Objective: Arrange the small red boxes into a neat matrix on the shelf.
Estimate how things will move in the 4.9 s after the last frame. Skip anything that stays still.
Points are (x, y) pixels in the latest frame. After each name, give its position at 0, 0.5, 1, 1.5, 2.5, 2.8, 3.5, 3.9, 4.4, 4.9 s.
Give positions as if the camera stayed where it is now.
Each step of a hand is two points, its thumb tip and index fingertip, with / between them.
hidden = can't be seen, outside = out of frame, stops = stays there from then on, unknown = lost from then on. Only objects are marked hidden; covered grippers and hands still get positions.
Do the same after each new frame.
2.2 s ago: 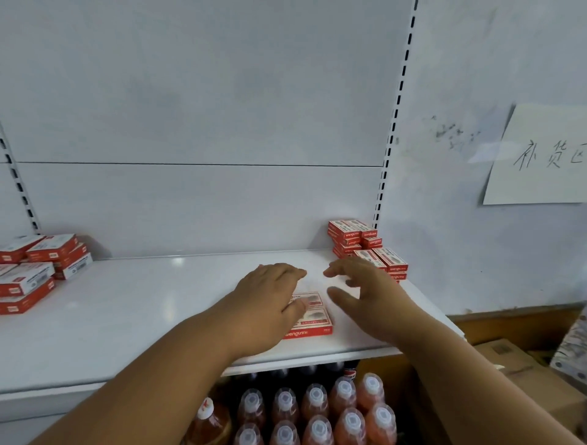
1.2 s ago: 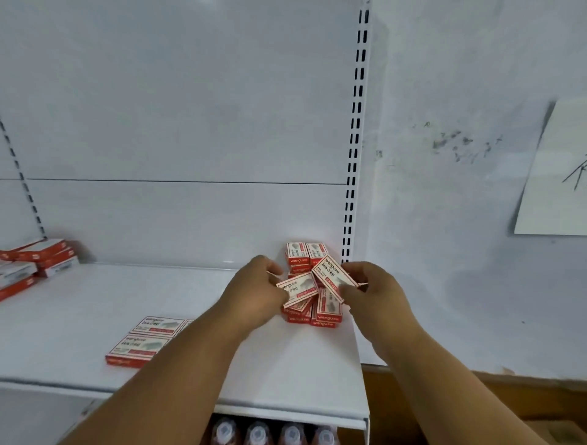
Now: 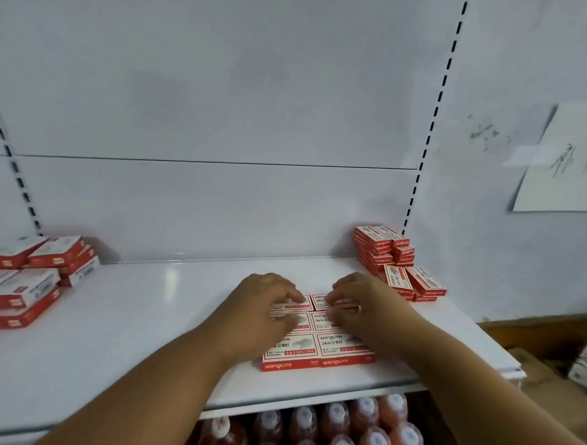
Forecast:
small red staple box: (396, 278) (396, 278) (396, 278) (385, 262) (292, 287) (288, 287) stops
small red staple box: (426, 280) (426, 280) (422, 278) (428, 251) (324, 285) (318, 287) (322, 285) stops
small red staple box: hidden hidden (396, 284) (396, 284) (396, 284) (396, 284) (396, 284) (397, 281) (387, 279) (315, 235)
small red staple box: hidden hidden (419, 288) (419, 288) (419, 288) (419, 288) (416, 285) (420, 282) (425, 260) (379, 223)
left hand: (300, 313)/(305, 297) (305, 314)/(303, 306) (400, 260)/(388, 263) (387, 257)/(387, 253) (280, 276)/(290, 280) (277, 277)/(287, 282) (386, 266)/(386, 260) (420, 289)/(403, 273) (399, 286)/(378, 284) (315, 250)/(312, 217)
right hand: (325, 307)/(323, 300) (328, 305)/(319, 298) (417, 273)/(423, 265) (430, 250)/(421, 244) (326, 280)/(320, 275) (320, 281)/(318, 275) (409, 282)/(407, 264) (427, 291)/(412, 272) (427, 268)/(424, 248) (379, 235)/(377, 207)

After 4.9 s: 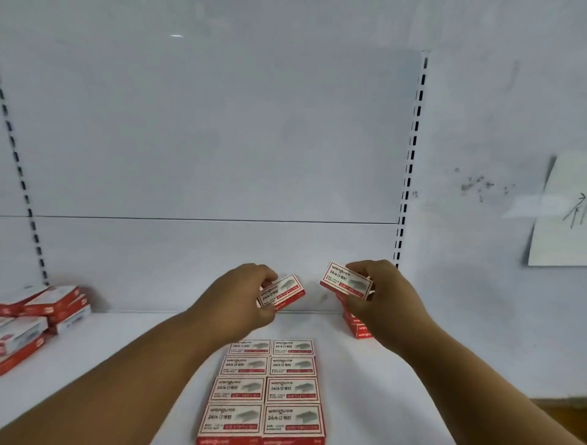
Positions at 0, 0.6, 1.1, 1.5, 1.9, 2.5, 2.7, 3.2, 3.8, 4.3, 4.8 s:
small red staple box: (282, 293) (258, 331) (257, 332) hidden hidden hidden hidden hidden (236, 343) stops
small red staple box: (347, 282) (296, 330) stops
small red staple box: (352, 290) (352, 290) (352, 290) (352, 290) (351, 290) (319, 272) (304, 276) (247, 334) (240, 413) stops
small red staple box: (374, 291) (374, 291) (374, 291) (372, 290) (369, 288) (370, 260) (353, 265) (310, 318) (289, 404) stops
left hand: (278, 309)/(280, 274) (250, 326)/(256, 322) (251, 326)/(257, 321) (286, 303)/(294, 297) (357, 280)/(349, 298) (316, 268)/(318, 259) (298, 270)/(301, 260) (237, 320)/(248, 320) (244, 397)/(250, 384) (247, 379)/(256, 366) (354, 306)/(345, 308)
right hand: (345, 295)/(344, 265) (299, 327)/(295, 316) (297, 324)/(290, 317) (335, 282)/(333, 273) (374, 284)/(369, 285) (379, 271)/(387, 257) (354, 277)/(359, 257) (312, 319)/(319, 300) (291, 392)/(299, 392) (288, 377)/(301, 372) (380, 308)/(380, 299)

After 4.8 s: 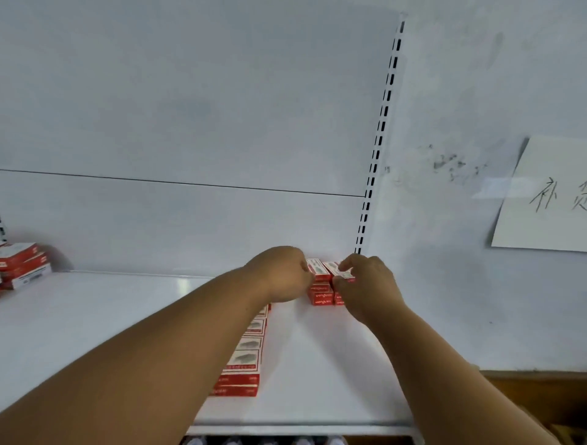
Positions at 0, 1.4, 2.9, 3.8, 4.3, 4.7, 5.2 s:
small red staple box: (317, 270) (198, 308) (211, 329) hidden hidden hidden (200, 333)
small red staple box: (340, 271) (253, 295) (232, 334) (241, 335) stops
small red staple box: hidden (314, 275) (314, 275) (314, 275) (318, 278) (293, 255) (235, 248)
small red staple box: hidden (330, 281) (330, 281) (335, 277) (345, 274) (343, 254) (295, 265)
left hand: (311, 272)/(303, 275) (175, 304)/(185, 301) (187, 337)/(206, 321) (284, 284)/(292, 278) (324, 275)/(309, 261) (288, 252)/(287, 241) (230, 246)/(226, 229)
right hand: (337, 276)/(339, 268) (260, 303)/(255, 280) (207, 351)/(218, 341) (327, 284)/(327, 286) (348, 280)/(350, 271) (348, 265)/(340, 249) (308, 268)/(292, 261)

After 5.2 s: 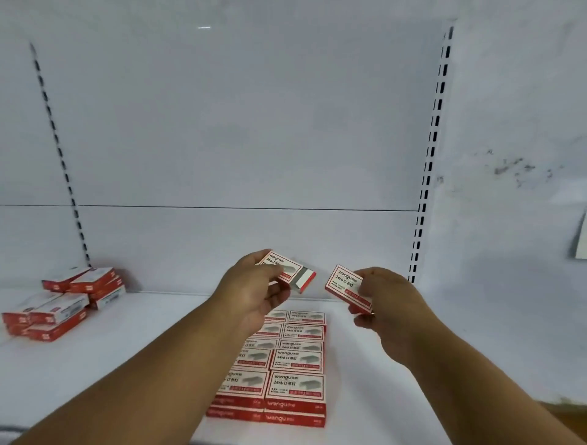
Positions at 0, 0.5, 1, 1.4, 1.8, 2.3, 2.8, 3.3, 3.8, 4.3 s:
small red staple box: (287, 271) (259, 287) (253, 282) (246, 288) (254, 336) (260, 337) hidden hidden hidden (254, 339)
small red staple box: (349, 288) (293, 326) (283, 320) (302, 313) (298, 338) (296, 339) (302, 342) stops
small red staple box: (375, 307) (375, 307) (375, 307) (375, 307) (375, 307) (375, 307) (375, 307) (379, 305) (337, 259) (258, 285)
small red staple box: (400, 309) (400, 309) (400, 309) (400, 309) (400, 309) (400, 309) (394, 306) (393, 307) (381, 266) (310, 283)
left hand: (282, 269)/(278, 251) (256, 283)/(249, 261) (253, 298)/(258, 271) (249, 298)/(249, 277) (255, 335)/(254, 327) (262, 336)/(260, 322) (345, 305)/(346, 294) (389, 325)/(369, 276) (347, 287)/(337, 240) (261, 287)/(265, 266)
right hand: (363, 291)/(345, 284) (280, 287)/(278, 307) (264, 274)/(270, 299) (309, 290)/(299, 306) (303, 328)/(300, 327) (298, 327)/(300, 319) (384, 311)/(381, 297) (404, 326)/(396, 299) (380, 292)/(374, 250) (313, 285)/(313, 276)

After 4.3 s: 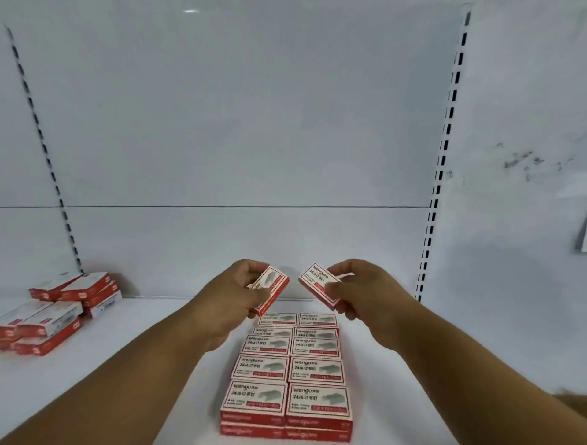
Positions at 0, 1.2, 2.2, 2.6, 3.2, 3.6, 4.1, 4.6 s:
small red staple box: (269, 289) (270, 326) stops
small red staple box: (322, 284) (315, 327) stops
small red staple box: hidden hidden (372, 291) (347, 274) (265, 286) (274, 310) stops
small red staple box: hidden hidden (395, 289) (390, 290) (341, 298) (308, 312) stops
left hand: (271, 291)/(274, 268) (275, 296)/(280, 297) (360, 285)/(366, 284) (327, 272)/(333, 265) (274, 275)/(269, 273) (280, 296)/(288, 305) (283, 294)/(295, 299) (283, 294)/(294, 298)
right hand: (327, 288)/(326, 278) (351, 298)/(349, 291) (364, 304)/(386, 277) (378, 301)/(384, 272) (347, 292)/(339, 287) (319, 303)/(316, 309) (317, 289)/(304, 296) (318, 288)/(304, 296)

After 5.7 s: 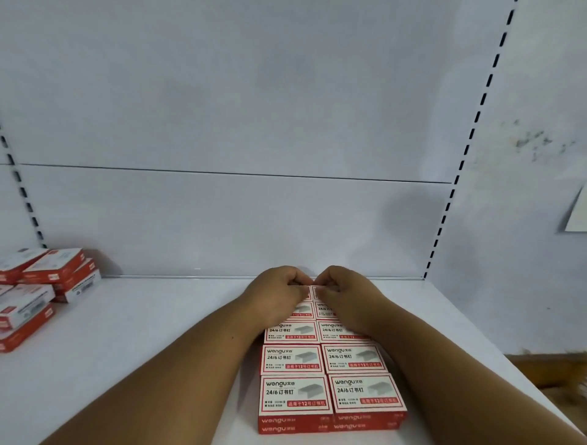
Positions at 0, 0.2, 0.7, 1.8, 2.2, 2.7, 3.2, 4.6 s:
small red staple box: (305, 293) (293, 295) stops
small red staple box: (320, 293) (333, 295) stops
left hand: (309, 284)/(316, 283) (298, 271)/(306, 268) (316, 426)/(317, 337) (304, 411)/(309, 367) (305, 413)/(307, 358) (307, 410)/(310, 359) (324, 408)/(322, 324) (314, 335)/(310, 299)
right hand: (317, 285)/(313, 285) (321, 274)/(319, 270) (349, 438)/(333, 334) (366, 416)/(358, 382) (364, 421)/(357, 379) (357, 412)/(356, 380) (341, 413)/(336, 327) (355, 335)/(337, 293)

